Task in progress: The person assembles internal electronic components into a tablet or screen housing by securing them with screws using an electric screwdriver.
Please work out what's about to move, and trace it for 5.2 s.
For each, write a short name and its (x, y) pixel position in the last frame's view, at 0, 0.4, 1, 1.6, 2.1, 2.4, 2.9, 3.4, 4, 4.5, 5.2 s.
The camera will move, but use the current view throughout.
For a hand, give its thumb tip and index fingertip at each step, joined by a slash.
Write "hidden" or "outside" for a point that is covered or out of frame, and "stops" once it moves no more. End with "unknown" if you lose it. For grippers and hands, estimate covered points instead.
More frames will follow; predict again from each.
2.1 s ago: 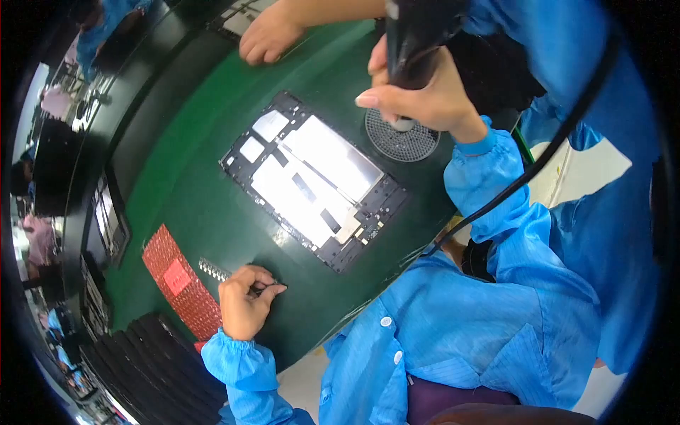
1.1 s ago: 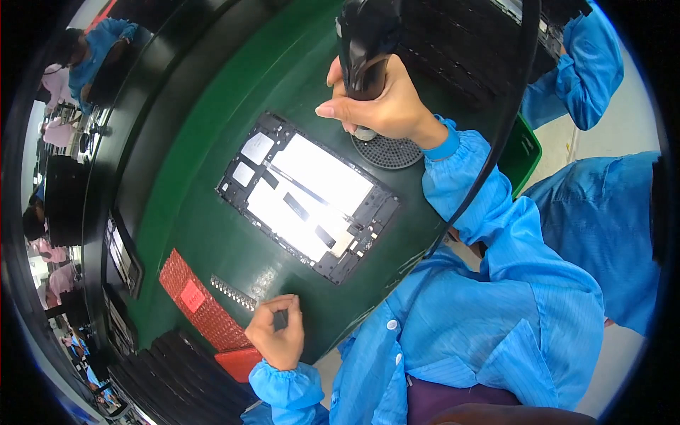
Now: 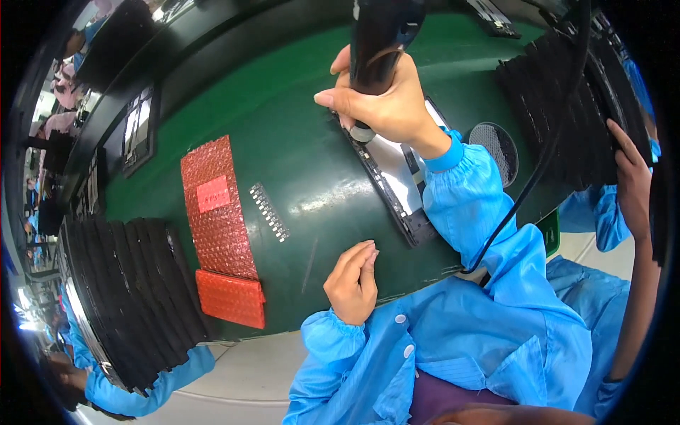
black electric screwdriver: (377, 53) (378, 54) (369, 61) (462, 78) (398, 194) (404, 179) (426, 140) (558, 74) (534, 109) (525, 104) (523, 112)
black tablet housing with silver panels: (398, 170) (398, 170) (398, 170) (336, 76) (200, 79) stops
black tablet housing with silver panels: (491, 16) (491, 16) (491, 16) (491, 16) (491, 16) (491, 16) (485, 2) (418, 156) (406, 160) (396, 158) (396, 158)
left hand: (370, 253)/(371, 244) (367, 256)/(369, 245) (406, 258)/(411, 243) (361, 147)/(352, 119) (368, 57)/(357, 41) (464, 48)/(457, 26) (382, 27)/(397, 6) (390, 256)/(402, 221) (401, 238)/(399, 207) (352, 219)/(351, 211) (356, 188)/(353, 186)
right hand: (321, 101)/(336, 70) (321, 102)/(335, 72) (314, 111)/(329, 85) (411, 119)/(418, 87) (416, 235)/(395, 199) (419, 214)/(412, 179) (436, 181)/(424, 142) (526, 69)/(534, 63) (498, 111)/(509, 100) (487, 109)/(501, 103) (457, 122)/(481, 92)

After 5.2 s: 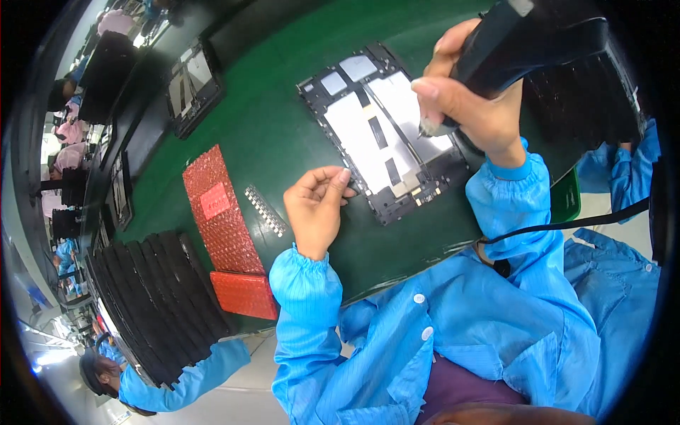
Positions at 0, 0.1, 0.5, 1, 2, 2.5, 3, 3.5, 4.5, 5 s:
black electric screwdriver: (499, 58) (477, 47) (367, 25) (317, 41) (301, 63) (219, 58) (195, 70) (225, 55) (540, 44) (533, 49)
thin clear plastic strip: hidden hidden hidden (312, 265) (335, 269) (393, 281) hidden hidden hidden hidden
left hand: (345, 172)/(343, 170) (335, 152)/(334, 151) (329, 125)/(326, 125) (332, 127)/(327, 126) (318, 267)/(328, 245) (333, 280)/(347, 271) (581, 249)/(593, 223) unknown
right hand: (421, 86)/(441, 44) (395, 83)/(414, 36) (300, 86)/(308, 41) (271, 94)/(280, 63) (263, 105)/(272, 74) (248, 102)/(247, 64) (234, 108)/(221, 67) (251, 99)/(253, 61) (497, 51)/(507, 43) (491, 50)/(503, 44)

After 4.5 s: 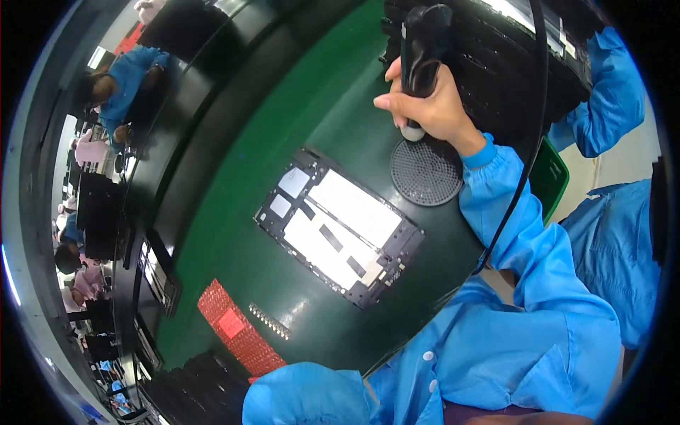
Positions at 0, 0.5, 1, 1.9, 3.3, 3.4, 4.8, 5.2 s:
black electric screwdriver: (421, 64) (418, 74) (310, 115) (216, 188) (211, 197) (212, 197) (263, 217) (247, 302)
black tablet housing with silver panels: (338, 227) (338, 227) (338, 227) (338, 227) (338, 227) (338, 227) (233, 171) (227, 162)
left hand: outside (212, 386)/(168, 400) (145, 363)/(124, 364) (149, 309)/(129, 303) (290, 246)/(282, 231) (290, 246)/(282, 231) (277, 226)/(262, 214) (385, 194)/(351, 146)
right hand: (382, 106)/(391, 86) (378, 106)/(389, 90) (266, 187)/(267, 146) (216, 242)/(214, 217) (209, 241)/(205, 215) (208, 241)/(205, 215) (279, 294)/(264, 253) (301, 346)/(284, 307)

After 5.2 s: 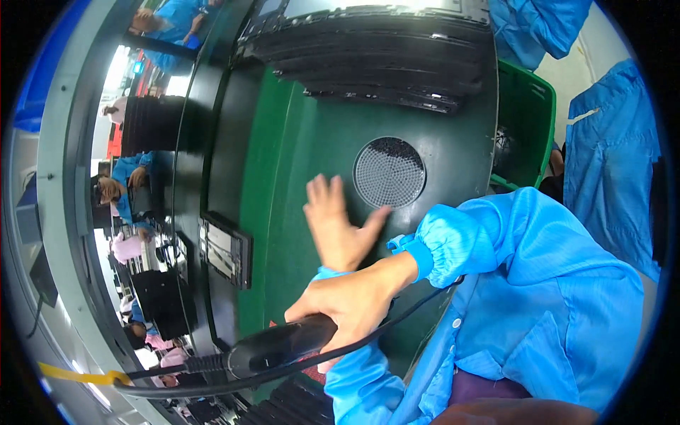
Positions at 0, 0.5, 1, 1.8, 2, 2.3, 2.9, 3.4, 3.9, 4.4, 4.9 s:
black electric screwdriver: (282, 345) (308, 375) (312, 370) (298, 379) (298, 377) (303, 367) (265, 147) (303, 129) (309, 132) (301, 113) (288, 98)
round perforated screw tray: (389, 173) (393, 167) (389, 169) (383, 174) (380, 175) (386, 171) (337, 206) (328, 211) (314, 199) (352, 211) (391, 188)
left hand: (378, 208)/(331, 180) (429, 168)/(422, 160) (420, 163)/(419, 159) (378, 171)/(368, 158) (384, 178)/(351, 145) (407, 178)/(359, 136) (371, 209)/(314, 190) (360, 206)/(299, 197) (341, 192)/(286, 188) (325, 215)/(308, 213) (396, 216)/(378, 201)
right hand: (326, 366)/(311, 340) (362, 392)/(340, 373) (365, 399)/(351, 378) (358, 400)/(335, 381) (358, 398)/(337, 377) (361, 391)/(342, 370) (289, 183)/(281, 160) (302, 164)/(279, 137) (308, 175)/(289, 147) (300, 143)/(291, 104) (302, 128)/(289, 92)

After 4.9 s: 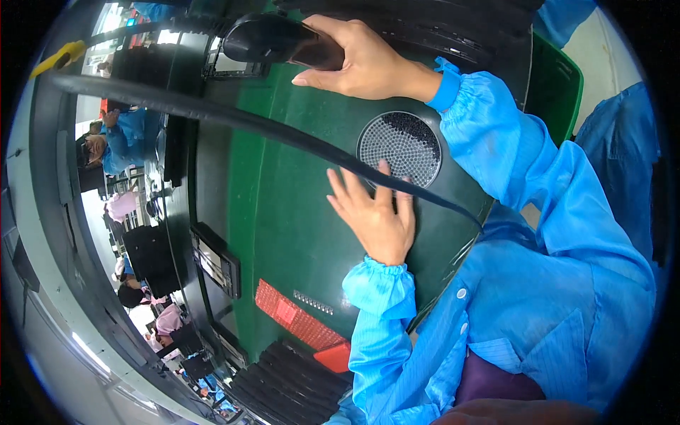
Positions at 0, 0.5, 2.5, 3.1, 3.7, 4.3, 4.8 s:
black electric screwdriver: (287, 45) (281, 51) hidden (331, 106) (318, 111) (320, 120) (330, 144)
black tablet housing with silver panels: hidden hidden (261, 407) (343, 252) (351, 232) stops
round perforated screw tray: (399, 153) (395, 153) (390, 169) stops
left hand: (404, 184)/(385, 166) (425, 184)/(380, 151) outside (350, 296)/(342, 285) (412, 283)/(342, 275) (414, 276)/(365, 273) (320, 300)/(311, 297)

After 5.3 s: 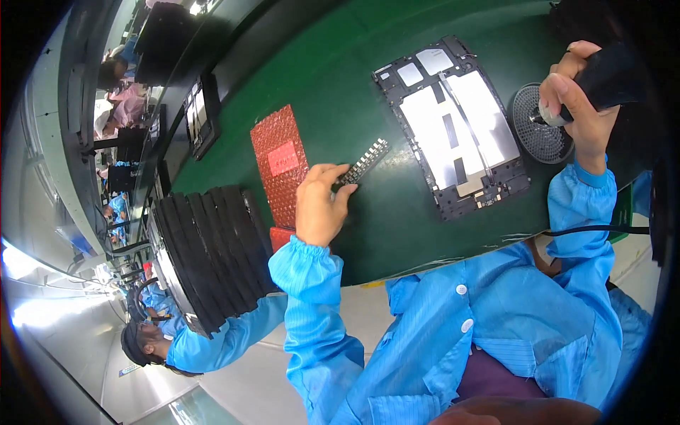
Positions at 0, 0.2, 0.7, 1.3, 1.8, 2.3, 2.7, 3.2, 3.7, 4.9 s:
black electric screwdriver: (603, 83) (605, 82) (606, 88) (596, 80) (467, 38) (401, 48) (386, 51) (386, 57) (429, 43) (555, 47)
strip of small metal clips: (363, 165) (364, 164) (372, 162) (383, 155) (391, 156) stops
left hand: (353, 186)/(345, 167) (352, 189)/(337, 178) (354, 183)/(346, 180) (364, 161)/(369, 148) (402, 123)/(402, 117) (405, 120)/(403, 116) (403, 119)/(397, 115) (400, 118)/(397, 115) (404, 114)/(399, 111) (388, 61)/(385, 62)
right hand: (559, 79)/(564, 40) (561, 82)/(563, 39) (563, 88)/(565, 51) (540, 89)/(548, 46) (400, 88)/(397, 32) (355, 92)/(354, 51) (348, 102)/(349, 61) (352, 102)/(352, 69) (379, 90)/(382, 48) (511, 67)/(522, 46)

